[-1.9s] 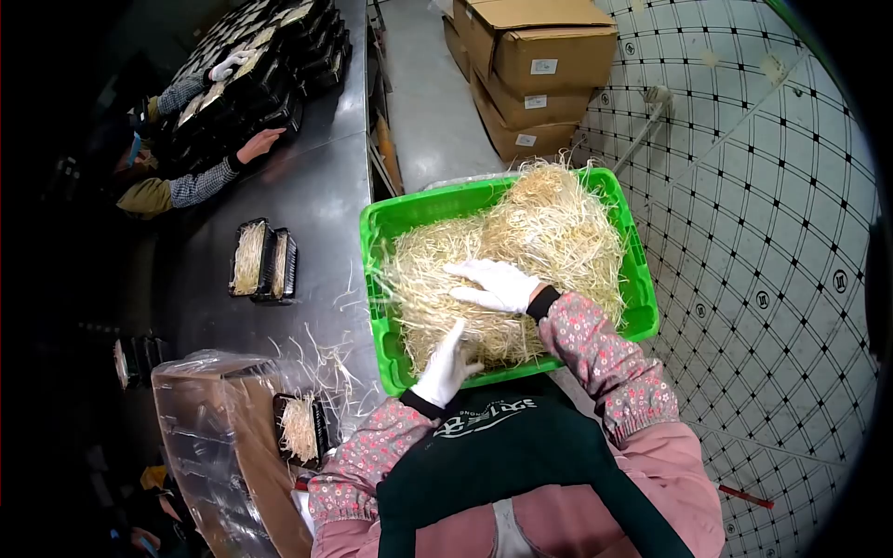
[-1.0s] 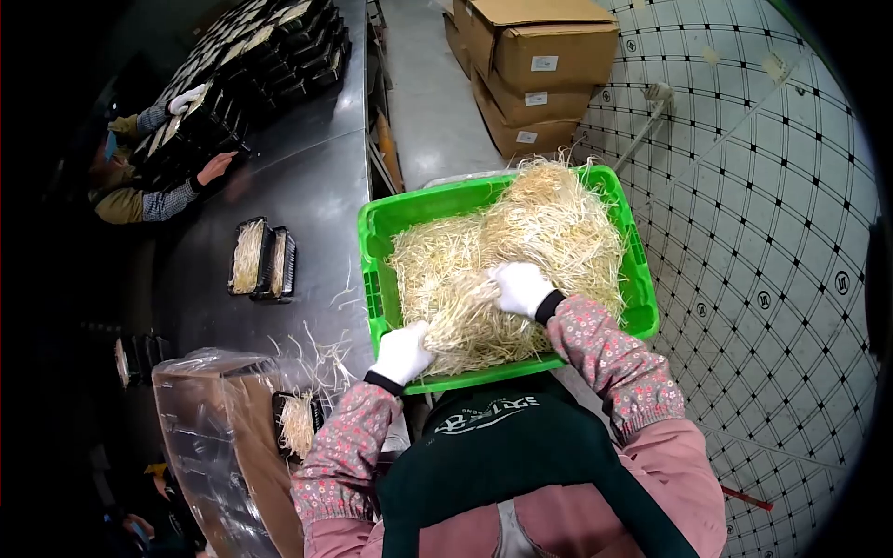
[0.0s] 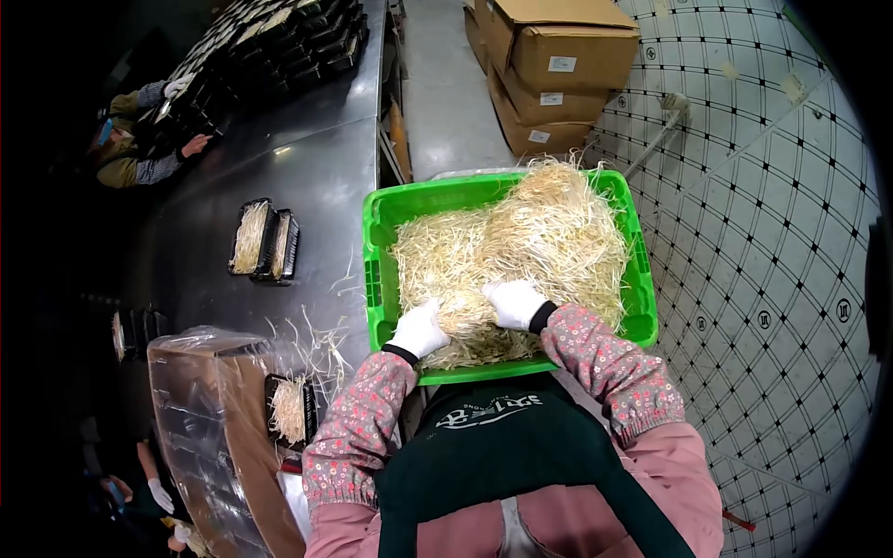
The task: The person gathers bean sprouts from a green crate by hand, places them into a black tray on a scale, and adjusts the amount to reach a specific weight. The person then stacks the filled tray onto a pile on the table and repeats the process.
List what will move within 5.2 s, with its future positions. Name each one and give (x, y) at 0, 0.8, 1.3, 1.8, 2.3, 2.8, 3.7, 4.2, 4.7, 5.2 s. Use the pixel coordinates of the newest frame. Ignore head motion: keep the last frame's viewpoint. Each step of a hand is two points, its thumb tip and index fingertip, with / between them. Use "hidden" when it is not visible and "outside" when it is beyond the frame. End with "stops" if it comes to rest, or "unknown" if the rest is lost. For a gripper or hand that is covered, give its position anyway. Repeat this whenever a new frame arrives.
black plastic tray: (290, 410) (290, 410) (286, 412) (293, 412) (307, 485) (303, 541) (303, 519) stops
handful of bean sprouts: (467, 310) (458, 271) (441, 314) (441, 298) (289, 468) (297, 515) (298, 512) (303, 523) stops
left hand: (450, 336)/(442, 306) (415, 365)/(413, 340) (291, 439)/(283, 454) (305, 453)/(292, 450) (321, 520)/(301, 516) (311, 555)/outside (313, 522)/(290, 523) outside (310, 538)/(292, 536) (316, 520)/(285, 527)
right hand: (497, 309)/(487, 296) (455, 289)/(446, 239) (449, 349)/(422, 307) (442, 321)/(428, 290) (300, 475)/(289, 478) (325, 532)/(298, 534) (269, 463)/(256, 453) (292, 431)/(258, 421) (285, 497)/(280, 494) (321, 520)/(279, 518)

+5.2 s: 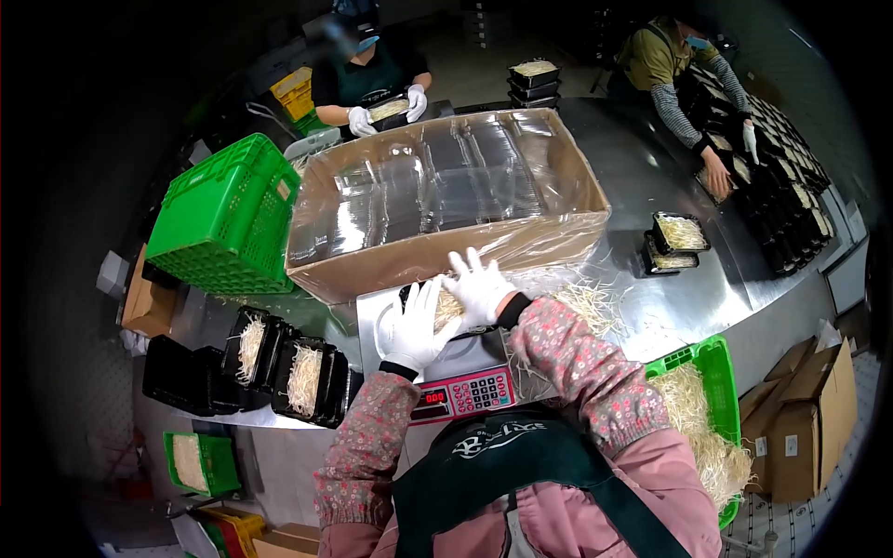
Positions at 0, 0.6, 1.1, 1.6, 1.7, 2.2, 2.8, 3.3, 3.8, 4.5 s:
clear plastic lid: hidden hidden hidden hidden hidden hidden hidden (481, 170) (384, 308) (366, 295)
handful of bean sprouts: (448, 303) (466, 300) (447, 305) (461, 304) (461, 302) (446, 299) (454, 301) (454, 301) (446, 305) (451, 312)
left hand: (458, 324)/(434, 282) (454, 325)/(437, 287) (428, 348)/(406, 284) (475, 325)/(462, 280) (474, 328)/(459, 280) (459, 326)/(444, 284) (463, 322)/(437, 271) (328, 316)/(345, 302) (371, 301)/(374, 281) (329, 310)/(339, 286)
right hand: (459, 331)/(443, 274) (525, 286)/(532, 281) (518, 323)/(515, 267) (503, 303)/(509, 300) (527, 287)/(529, 285) (438, 319)/(450, 279) (466, 224)/(468, 198) (486, 183)/(488, 177) (428, 332)/(425, 294) (448, 272)/(446, 254)

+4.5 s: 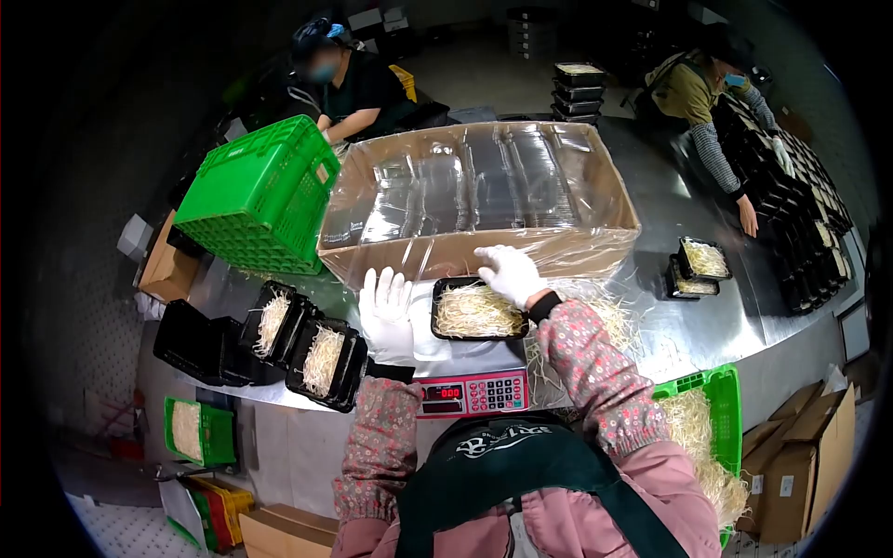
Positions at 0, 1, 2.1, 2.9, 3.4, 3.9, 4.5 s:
black plastic tray: (479, 308) (478, 312) (595, 317) (715, 246) stops
black plastic tray: (322, 360) (322, 360) (322, 360) (322, 360) (322, 360) (375, 310) (595, 305)
clear plastic lid: (398, 283) (477, 312) (589, 317) (717, 244) stops
handful of bean sprouts: (479, 310) (477, 313) (589, 319) (716, 245) stops
left hand: (360, 292)/(372, 270) (437, 294)/(442, 293) (533, 320)/(535, 299) (552, 329)/(552, 302) (404, 332)/(393, 320) (383, 349)/(384, 337) (575, 326)/(581, 322)
right hand: (481, 270)/(480, 253) (506, 278)/(506, 281) (616, 302)/(615, 292) (732, 278)/(724, 281) (660, 297)/(657, 288) (566, 300)/(562, 293) (640, 492)/(647, 487)

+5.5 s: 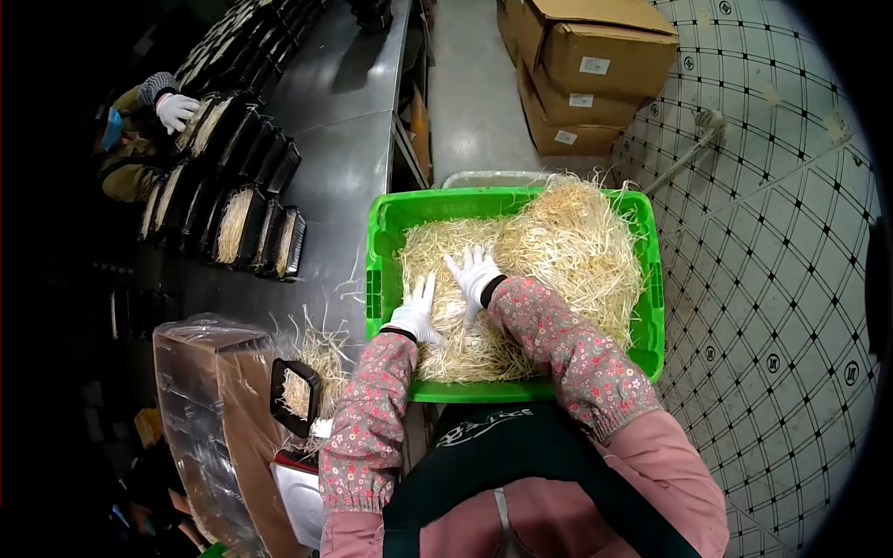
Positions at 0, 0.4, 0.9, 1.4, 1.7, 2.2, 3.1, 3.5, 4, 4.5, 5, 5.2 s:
black plastic tray: (294, 395) (294, 395) (294, 395) (294, 395) (294, 395) (295, 394) (286, 522) (289, 536) (288, 527) (290, 522) (290, 529) (290, 529)
handful of bean sprouts: (449, 296) (446, 311) (438, 295) (422, 306) (435, 306) (440, 275) (268, 507) (279, 513) (290, 514) (288, 514) (290, 529) (290, 529)
left hand: (441, 344)/(429, 273) (427, 332)/(422, 321) (428, 343)/(436, 313) (353, 387)/(347, 370) (277, 433)/(257, 439) (293, 417)/(291, 419) (289, 527)/(276, 519) (294, 529)/(273, 527) (293, 526)/(276, 521) (296, 523)/(281, 519) outside (298, 557)/(285, 555)
right hand: (473, 328)/(451, 251) (475, 304)/(469, 296) (455, 297)/(446, 260) (417, 356)/(422, 293) (438, 329)/(432, 294) (451, 307)/(436, 253) (284, 512)/(277, 514) (310, 526)/(285, 519) (289, 488)/(283, 485) (260, 468)/(250, 461) (324, 405)/(279, 388) (275, 516)/(238, 509)

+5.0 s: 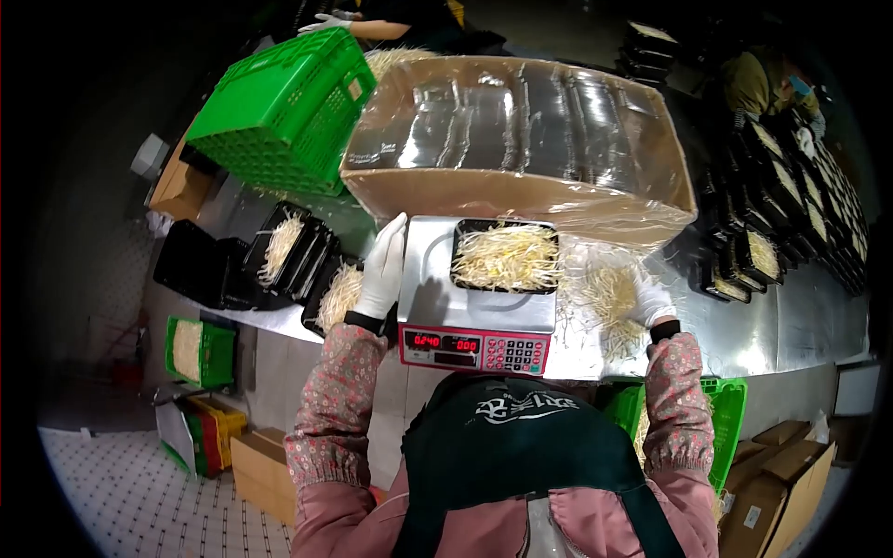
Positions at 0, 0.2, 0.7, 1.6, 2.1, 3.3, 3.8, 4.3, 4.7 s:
clear plastic lid: hidden hidden hidden hidden hidden (599, 134) (453, 212) (443, 220) (407, 223)
left hand: (395, 236)/(403, 220) (430, 240)/(424, 212) (512, 271)/(505, 228) (482, 281)/(451, 220) (495, 291)/(483, 225) (414, 226)/(423, 212) (410, 216)/(426, 199) (424, 226)/(439, 207) (364, 233)/(384, 207)
right hand: (622, 319)/(637, 266) (558, 262)/(570, 202) (516, 286)/(509, 236) (515, 252)/(512, 236) (515, 254)/(518, 212) (611, 137)/(611, 129) (508, 237)/(523, 201) (501, 276)/(488, 226) (483, 339)/(469, 319)

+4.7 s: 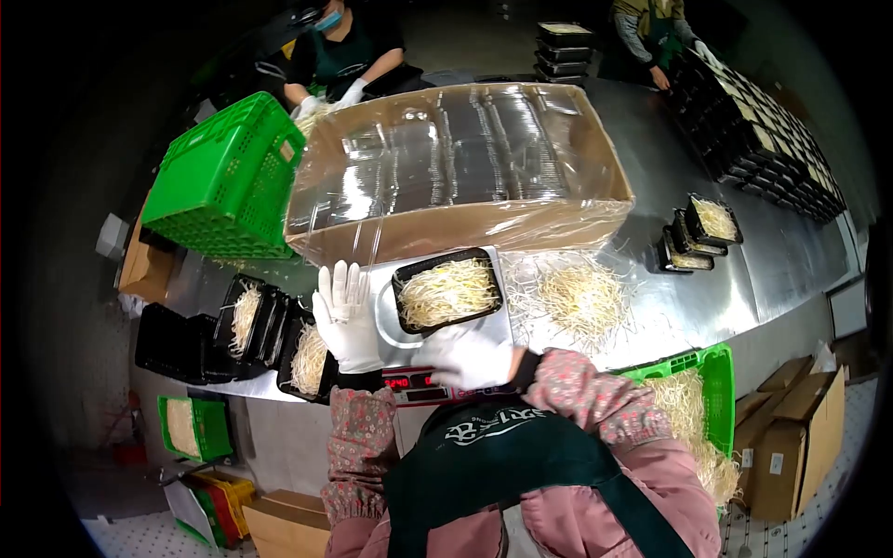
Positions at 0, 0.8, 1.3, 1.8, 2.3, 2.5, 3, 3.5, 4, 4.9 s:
clear plastic lid: (349, 279) (337, 280) (324, 284) (316, 309) (395, 243) (404, 250) (430, 280) (448, 289) (451, 299) (448, 284)
left hand: (311, 296)/(325, 268) (306, 318)/(317, 291) (295, 325)/(306, 301) (284, 342)/(294, 316) (360, 260)/(381, 240) (376, 260)/(399, 244) (397, 307)/(401, 281) (396, 273)/(395, 267) (403, 291)/(406, 285) (407, 317)/(407, 319)
right hand: (441, 373)/(424, 357) (600, 302)/(605, 293) (557, 250)/(553, 238) (480, 285)/(458, 250) (436, 299)/(443, 260) (440, 305)/(443, 260) (488, 260)/(481, 212) (473, 253)/(477, 246) (467, 256)/(472, 258) (493, 298)/(504, 306)

